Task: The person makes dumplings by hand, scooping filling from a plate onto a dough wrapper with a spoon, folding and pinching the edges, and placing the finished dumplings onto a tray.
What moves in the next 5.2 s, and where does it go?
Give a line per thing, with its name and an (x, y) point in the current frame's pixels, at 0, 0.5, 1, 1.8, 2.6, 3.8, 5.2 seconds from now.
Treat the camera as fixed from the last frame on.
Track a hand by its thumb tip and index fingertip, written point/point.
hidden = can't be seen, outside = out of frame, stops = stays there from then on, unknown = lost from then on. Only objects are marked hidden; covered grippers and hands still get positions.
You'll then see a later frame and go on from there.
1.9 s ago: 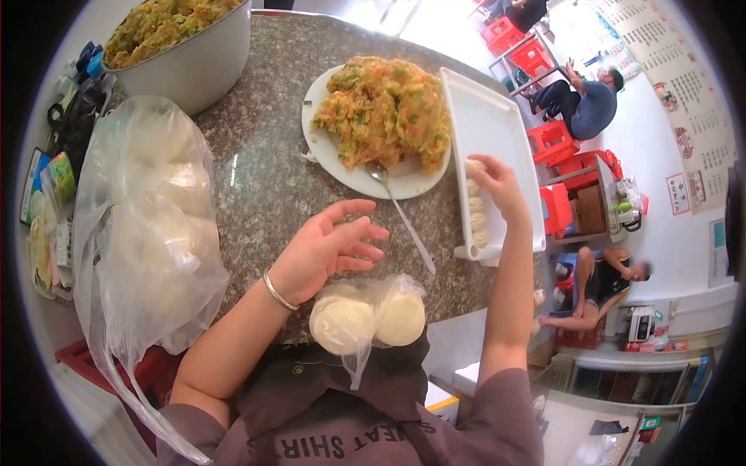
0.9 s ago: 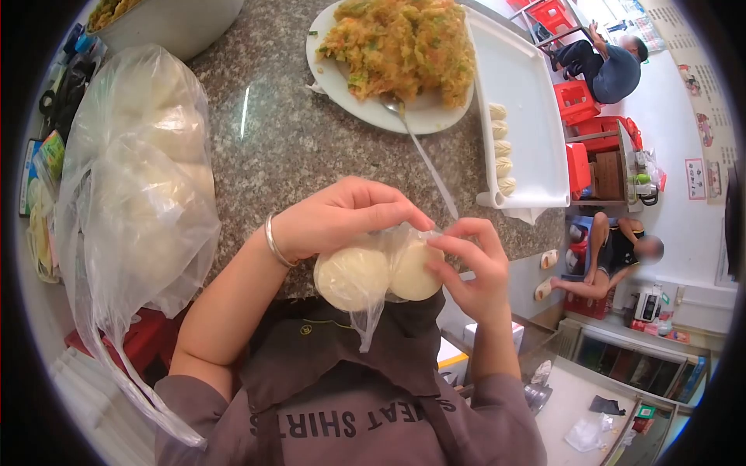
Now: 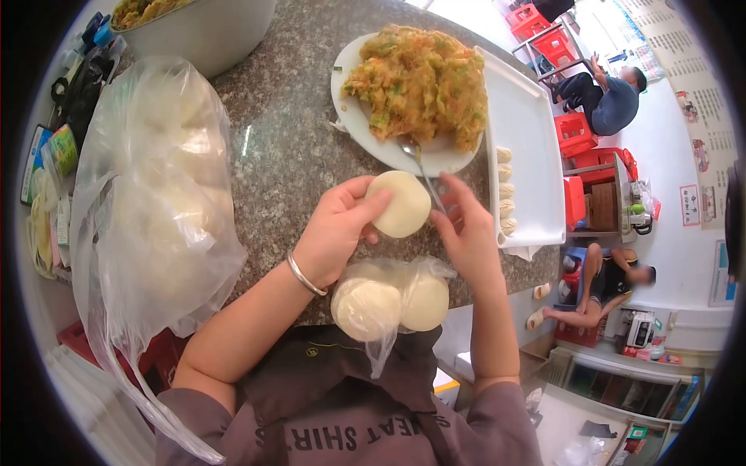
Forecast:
metal spoon: (427, 181) (410, 160) (420, 161) (423, 161) (409, 183) (404, 185) (432, 168)
round dough wrapper / dumpling: (399, 204) (377, 191) (374, 192) (371, 174) (372, 170) (359, 172) (385, 178)
left hand: (390, 194)/(398, 192) (370, 186)/(377, 176) (366, 192)/(380, 175) (347, 160)/(374, 155) (339, 152)/(375, 147) (329, 147)/(360, 145) (389, 193)/(385, 153)
right hand: (438, 213)/(442, 185) (428, 194)/(422, 174) (436, 194)/(430, 169) (443, 196)/(437, 174) (433, 222)/(423, 198) (430, 222)/(420, 198) (444, 194)/(441, 176)

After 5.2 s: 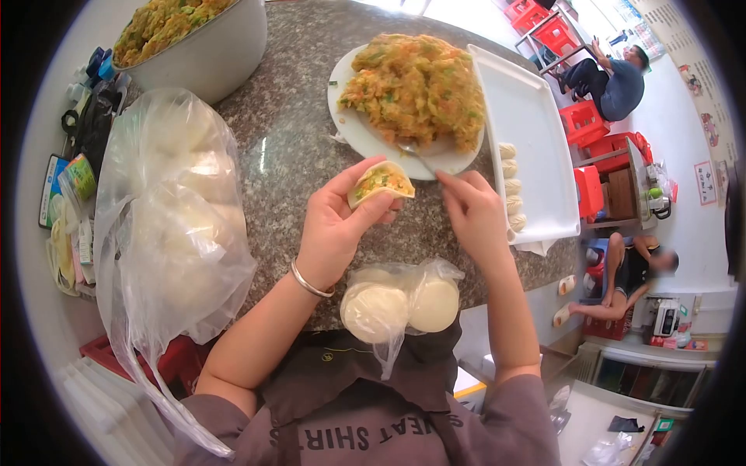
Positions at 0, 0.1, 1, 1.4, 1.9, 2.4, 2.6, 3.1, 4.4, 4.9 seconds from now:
round dough wrapper / dumpling: (381, 184) (385, 188) (416, 208) (411, 206) (402, 213) (411, 224) (404, 218) (413, 221) (422, 224) (406, 221)
left hand: (386, 198)/(381, 160) (389, 202)/(389, 165) (410, 230)/(417, 207) (408, 226)/(413, 208) (405, 222)/(386, 181) (411, 236)/(399, 182) (410, 228)/(394, 184) (411, 234)/(402, 196) (407, 229)/(411, 216) (402, 218)/(401, 201)
right hand: (447, 195)/(442, 177) (444, 193)/(441, 175) (434, 211)/(435, 202) (432, 216)/(434, 207) (428, 221)/(433, 213) (433, 225)/(440, 218) (431, 223)/(438, 216) (436, 225)/(443, 217) (440, 225)/(444, 220) (422, 222)/(426, 216)

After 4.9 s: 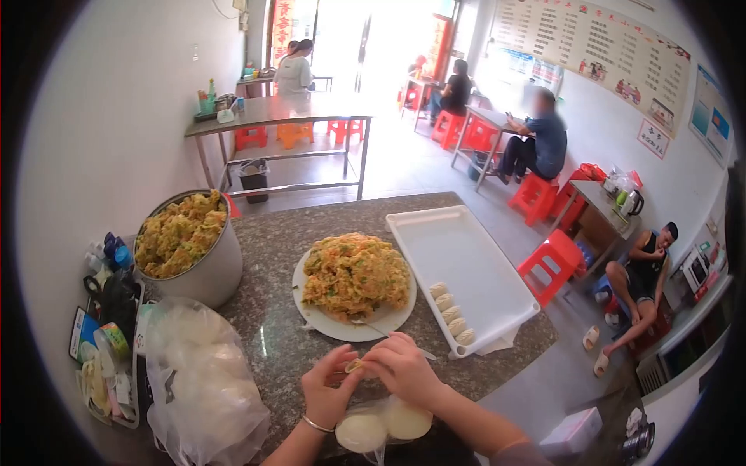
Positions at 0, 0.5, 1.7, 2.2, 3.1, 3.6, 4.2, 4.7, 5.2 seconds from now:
round dough wrapper / dumpling: (358, 368) (373, 371) (366, 373) (366, 375) (357, 368) (365, 363) (366, 365) (431, 276) (431, 279)
left hand: (356, 367)/(351, 357) (361, 373)/(363, 365) (357, 371)/(358, 364) (357, 371)/(359, 364) (349, 364)/(351, 358) (348, 362)/(360, 352) (344, 358)/(354, 347) stops
right hand: (367, 366)/(369, 362) (372, 365)/(375, 361) (366, 365)/(367, 363) (366, 364)/(369, 361) (356, 362)/(359, 359) (374, 352)/(373, 348) (367, 379)/(361, 357) (433, 273)/(433, 264) (457, 278)/(449, 275)

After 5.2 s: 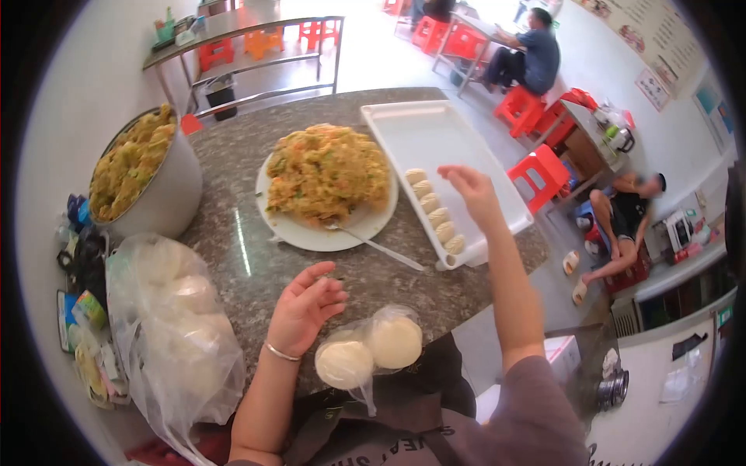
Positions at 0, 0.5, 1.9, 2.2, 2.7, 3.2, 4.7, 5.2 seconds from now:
metal spoon: (367, 242) (367, 242) (367, 242) (367, 242) (367, 242) (367, 242) (348, 232) (351, 236)
round dough wrapper / dumpling: (395, 343) (395, 343) (394, 348) (393, 346) (356, 322) (320, 276) stops
left hand: (317, 280)/(328, 265) (309, 271)/(317, 262) (302, 270)/(310, 252) (301, 273)/(312, 256) (342, 313)/(354, 303) (304, 273)/(317, 263) stops
right hand: (447, 176)/(437, 172) (421, 326)/(416, 315) (402, 336)/(408, 331) (402, 331)/(412, 326) (375, 310)/(382, 302) (681, 297)/(688, 292) (375, 256)/(363, 241) (374, 256)/(365, 242)

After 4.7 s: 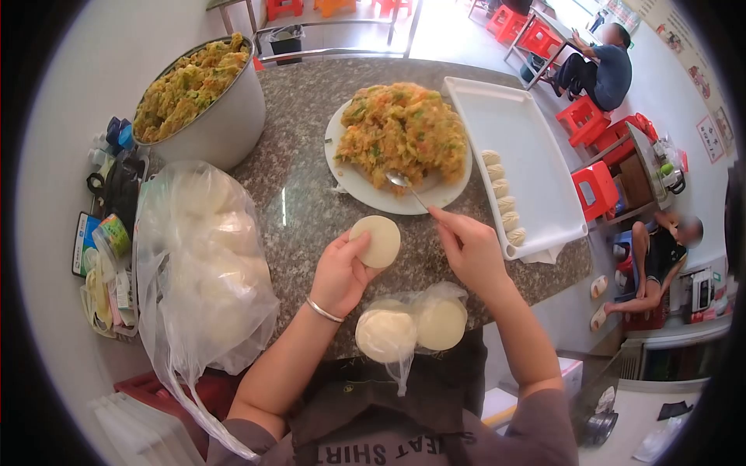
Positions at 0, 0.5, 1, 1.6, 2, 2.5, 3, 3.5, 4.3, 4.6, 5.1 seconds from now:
metal spoon: (417, 198) (421, 203) (412, 206) (413, 221) (408, 223) (398, 234) (396, 231) (417, 207) (411, 221) stops
round dough wrapper / dumpling: (375, 241) (379, 238) (374, 225) (382, 225) (376, 223) (371, 223) (363, 217) (361, 215) (398, 239) (401, 243) (408, 247)
left hand: (365, 233)/(379, 223) (366, 227)/(384, 221) (342, 216)/(376, 211) (345, 216)/(378, 206) (341, 215)/(373, 204) (344, 216)/(366, 199) (339, 211)/(356, 194) (334, 210)/(353, 195) (399, 253)/(398, 228) (401, 258)/(404, 240) (402, 261)/(405, 247)
right hand: (442, 229)/(434, 210) (442, 228)/(435, 212) (436, 227)/(428, 213) (442, 250)/(434, 233) (436, 254)/(427, 237) (434, 263)/(421, 243) (432, 256)/(420, 238) (442, 235)/(433, 218) (419, 243)/(417, 231) (418, 244)/(416, 240) (423, 245)/(423, 241)

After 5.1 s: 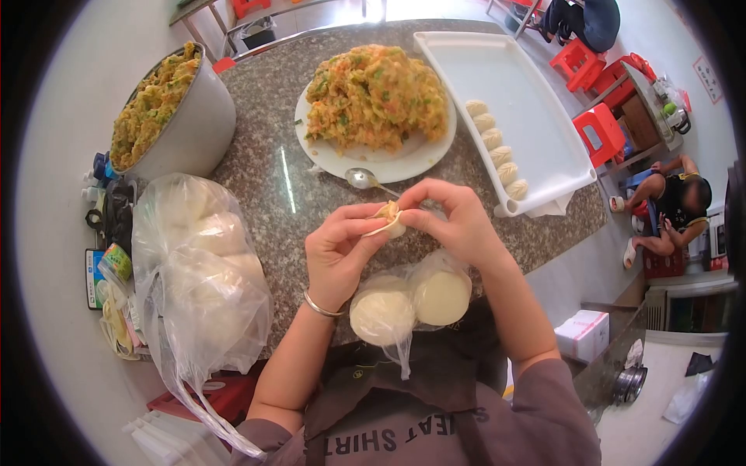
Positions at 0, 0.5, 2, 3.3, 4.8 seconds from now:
left hand: (384, 235)/(384, 220) (382, 229)/(361, 206) (382, 235)/(381, 224) (385, 234)/(385, 215) (363, 222)/(366, 214)
right hand: (404, 214)/(404, 210) (410, 208)/(410, 203) (404, 217)/(406, 211) (401, 219)/(408, 214) (386, 217)/(391, 214)

